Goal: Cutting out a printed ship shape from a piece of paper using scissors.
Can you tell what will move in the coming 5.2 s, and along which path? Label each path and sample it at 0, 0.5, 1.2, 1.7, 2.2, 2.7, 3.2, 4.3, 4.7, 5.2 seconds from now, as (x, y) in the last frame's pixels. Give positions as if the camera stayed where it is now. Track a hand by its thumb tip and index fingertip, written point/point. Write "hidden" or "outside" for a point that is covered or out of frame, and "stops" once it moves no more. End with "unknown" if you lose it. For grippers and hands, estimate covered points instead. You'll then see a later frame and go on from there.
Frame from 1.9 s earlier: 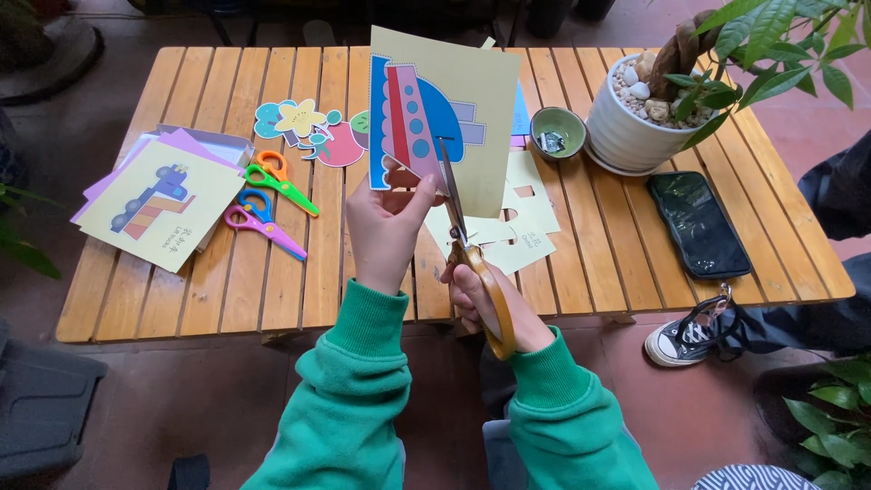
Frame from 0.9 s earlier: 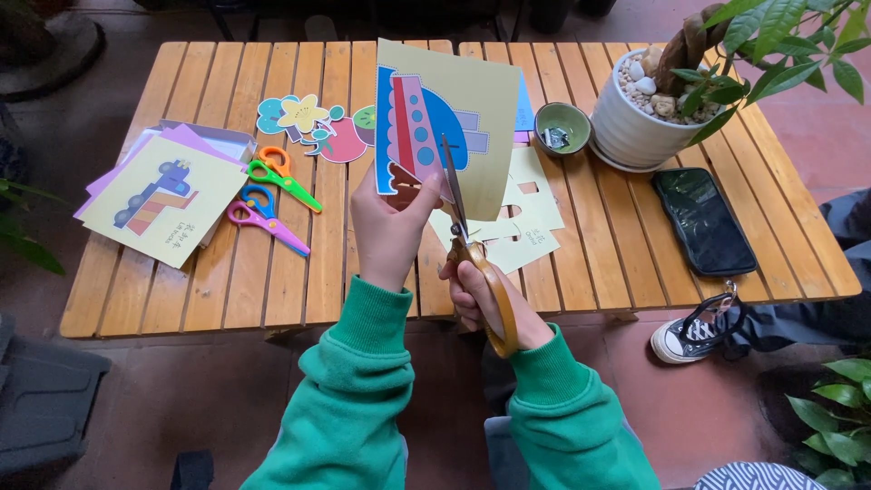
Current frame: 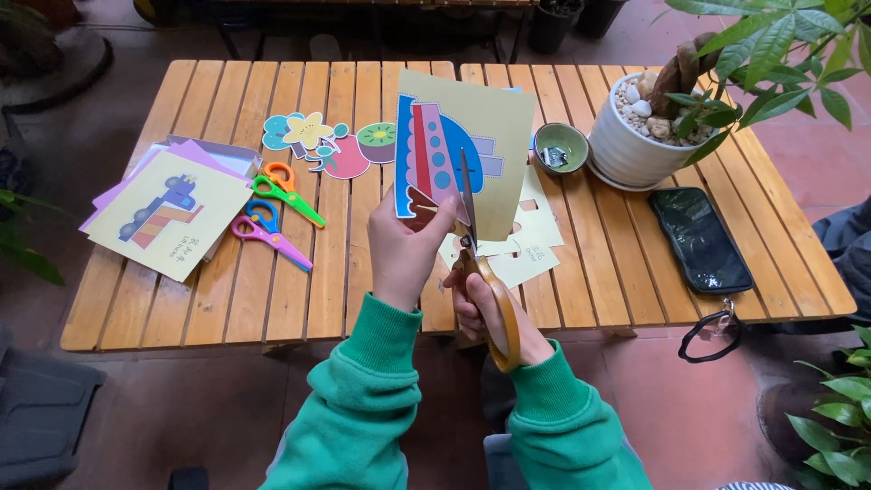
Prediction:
yellow paper with printed ship: (460, 150) (456, 154) (433, 166) (455, 176) (451, 176) (451, 176) (459, 176) (459, 174) (459, 171) (453, 179)
large gold-handled scissors: (472, 257) (475, 262) (482, 275) (484, 270) stops
left hand: (456, 198)/(433, 176) (452, 199)/(426, 167) (438, 202)/(393, 159) (458, 212)/(417, 167) (451, 207)/(410, 162) (450, 206)/(408, 163) (457, 210)/(412, 160) (458, 203)/(422, 166) (456, 201)/(418, 166) (445, 196)/(422, 174)
right hand: (473, 276)/(446, 289) (470, 275)/(450, 286) (486, 299)/(465, 308) (482, 291)/(461, 305) (481, 289)/(453, 293) (478, 288)/(450, 294) (476, 290)/(454, 293) (501, 281)/(449, 290) (494, 286)/(450, 293) (479, 292)/(451, 294)

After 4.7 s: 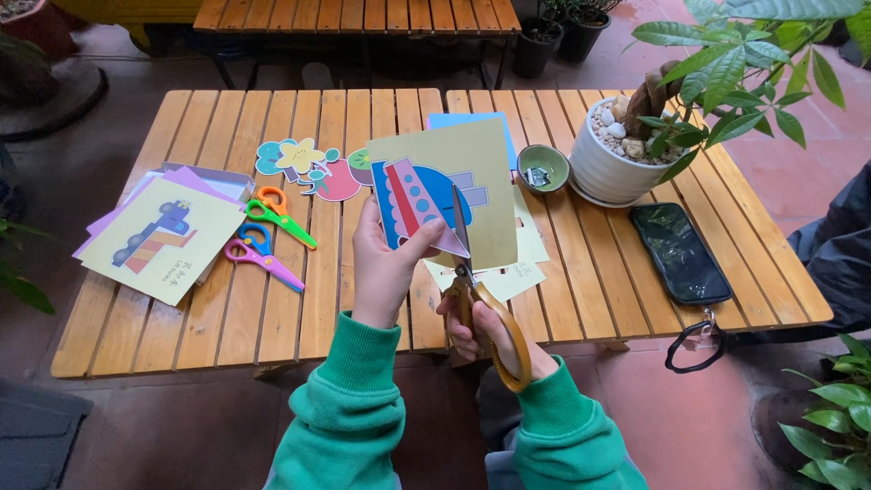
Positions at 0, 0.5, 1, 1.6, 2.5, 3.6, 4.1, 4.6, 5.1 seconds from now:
yellow paper with printed ship: (444, 191) (438, 198) (438, 193) (444, 198) (459, 206) (455, 213) stops
large gold-handled scissors: (465, 279) (465, 283) (466, 279) (479, 272) (491, 270) stops
left hand: (441, 219)/(405, 187) (431, 214)/(408, 194) (429, 223)/(397, 201) (454, 228)/(415, 202) (480, 240)/(431, 225) (484, 240)/(439, 233) stops
right hand: (481, 299)/(439, 308) (467, 306)/(440, 309) (458, 320)/(434, 304) (470, 319)/(444, 302) (471, 312)/(461, 307) (467, 299)/(466, 320) (463, 299)/(464, 319) (462, 296)/(467, 322) (457, 292)/(467, 317)

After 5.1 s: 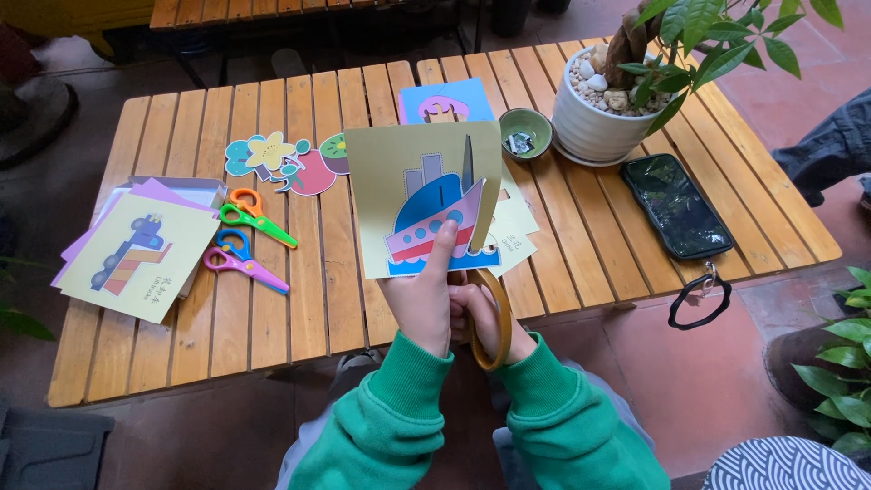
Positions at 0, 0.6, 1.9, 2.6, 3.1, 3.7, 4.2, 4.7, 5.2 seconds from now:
yellow paper with printed ship: (423, 199) (424, 199) (436, 194) (435, 191) (433, 185) (419, 178) (421, 175) (411, 176) (408, 173)
left hand: (460, 229)/(416, 222) (458, 224)/(414, 221) (452, 223)/(401, 206) (450, 225)/(398, 202) (440, 220)/(395, 196) (424, 223)/(394, 200) (424, 222)/(394, 201) (412, 218)/(384, 196) (405, 218)/(379, 194)
right hand: (439, 282)/(453, 306) (437, 271)/(456, 301) (462, 285)/(449, 285) (463, 277)/(449, 282) (462, 277)/(450, 282) (459, 281)/(449, 282) (461, 280)/(450, 283) (457, 286)/(448, 286) (453, 288)/(444, 286)

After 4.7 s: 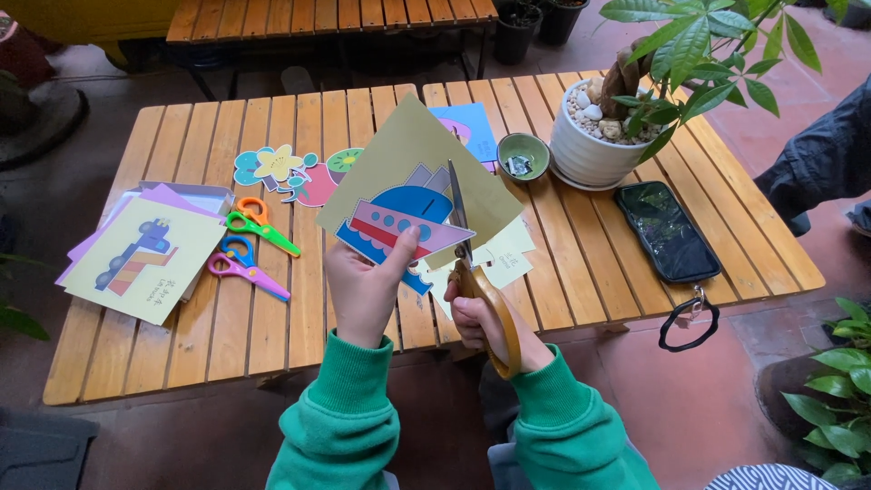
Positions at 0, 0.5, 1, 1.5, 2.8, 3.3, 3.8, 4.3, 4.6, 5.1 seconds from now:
left hand: (414, 231)/(389, 209) (408, 230)/(384, 206) (396, 230)/(375, 209) (392, 225)/(372, 205) (401, 229)/(375, 204) (401, 228)/(376, 206) (400, 229)/(374, 205) (402, 232)/(377, 210) (408, 234)/(386, 213) (410, 234)/(389, 212)
right hand: (454, 298)/(446, 298) (451, 300)/(442, 298) (448, 301)/(443, 302) (447, 306)/(448, 308) (445, 308)/(443, 305) (443, 305)/(444, 309) (445, 306)/(455, 320) (450, 299)/(461, 329) (457, 303)/(440, 301) (454, 301)/(439, 302)

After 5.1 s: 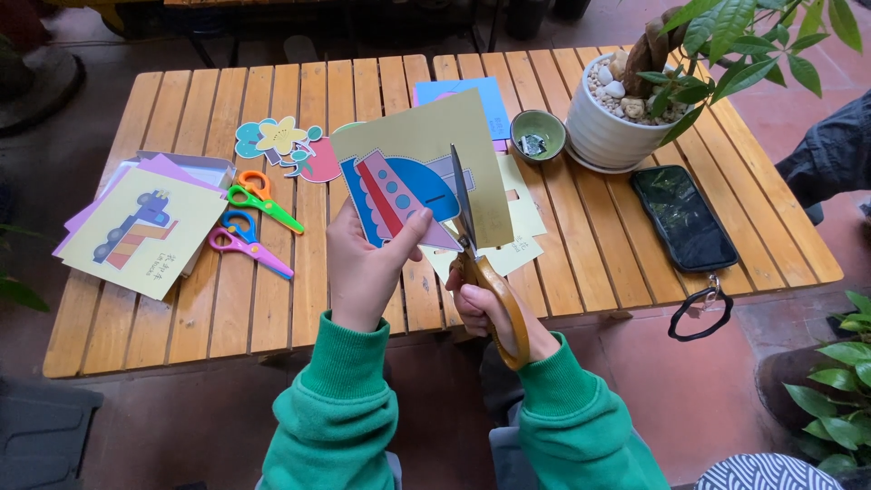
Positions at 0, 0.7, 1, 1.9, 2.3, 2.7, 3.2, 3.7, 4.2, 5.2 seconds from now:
yellow paper with printed ship: (423, 171) (426, 171) (439, 176) (447, 267) (473, 247) (481, 238) (477, 233) stops
large gold-handled scissors: (470, 253) (474, 254) (482, 251) (494, 297) (507, 279) (511, 271) (509, 269) (505, 268) stops
left hand: (422, 211)/(399, 188) (414, 206)/(397, 187) (426, 222)/(408, 196) (445, 250)/(423, 200) (472, 222)/(441, 197) (480, 215)/(444, 198) (479, 214)/(443, 201) (476, 215)/(441, 201) stops
right hand: (463, 283)/(447, 284) (468, 283)/(442, 281) (475, 275)/(448, 274) (502, 339)/(474, 339) (516, 328)/(485, 343) (514, 313)/(493, 328) (498, 310)/(488, 320) (495, 305)/(488, 319) (493, 303)/(498, 329) (481, 300)/(501, 328)

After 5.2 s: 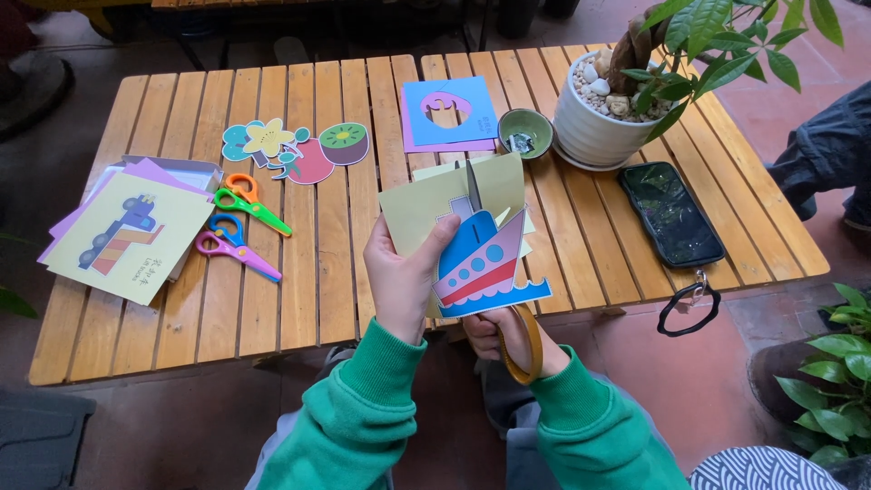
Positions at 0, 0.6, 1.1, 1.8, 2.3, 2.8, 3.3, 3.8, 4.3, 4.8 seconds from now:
yellow paper with printed ship: (457, 231) (455, 237) (449, 248) (451, 256) (446, 263) (431, 282) (461, 223) (517, 138) (452, 140) (423, 176)
large gold-handled scissors: (489, 269) (489, 271) (492, 279) (496, 280) (496, 287) (499, 301) (508, 273) (517, 229) (497, 232) (467, 253)
left hand: (455, 214)/(423, 204) (448, 215)/(418, 204) (445, 224)/(417, 204) (448, 236)/(426, 215) (442, 244)/(421, 218) (436, 264)/(424, 232) (391, 206)/(388, 194) (499, 248)/(491, 197) (417, 205)/(414, 180) (414, 210)/(387, 186)
right hand: (469, 301)/(489, 329) (470, 306)/(499, 327) (479, 317)/(509, 334) (493, 312)/(480, 323) (489, 319)/(510, 339) (497, 335)/(520, 343) (509, 302)/(490, 304) (507, 263)/(472, 262) (487, 262)/(462, 262) (460, 282)/(439, 278)

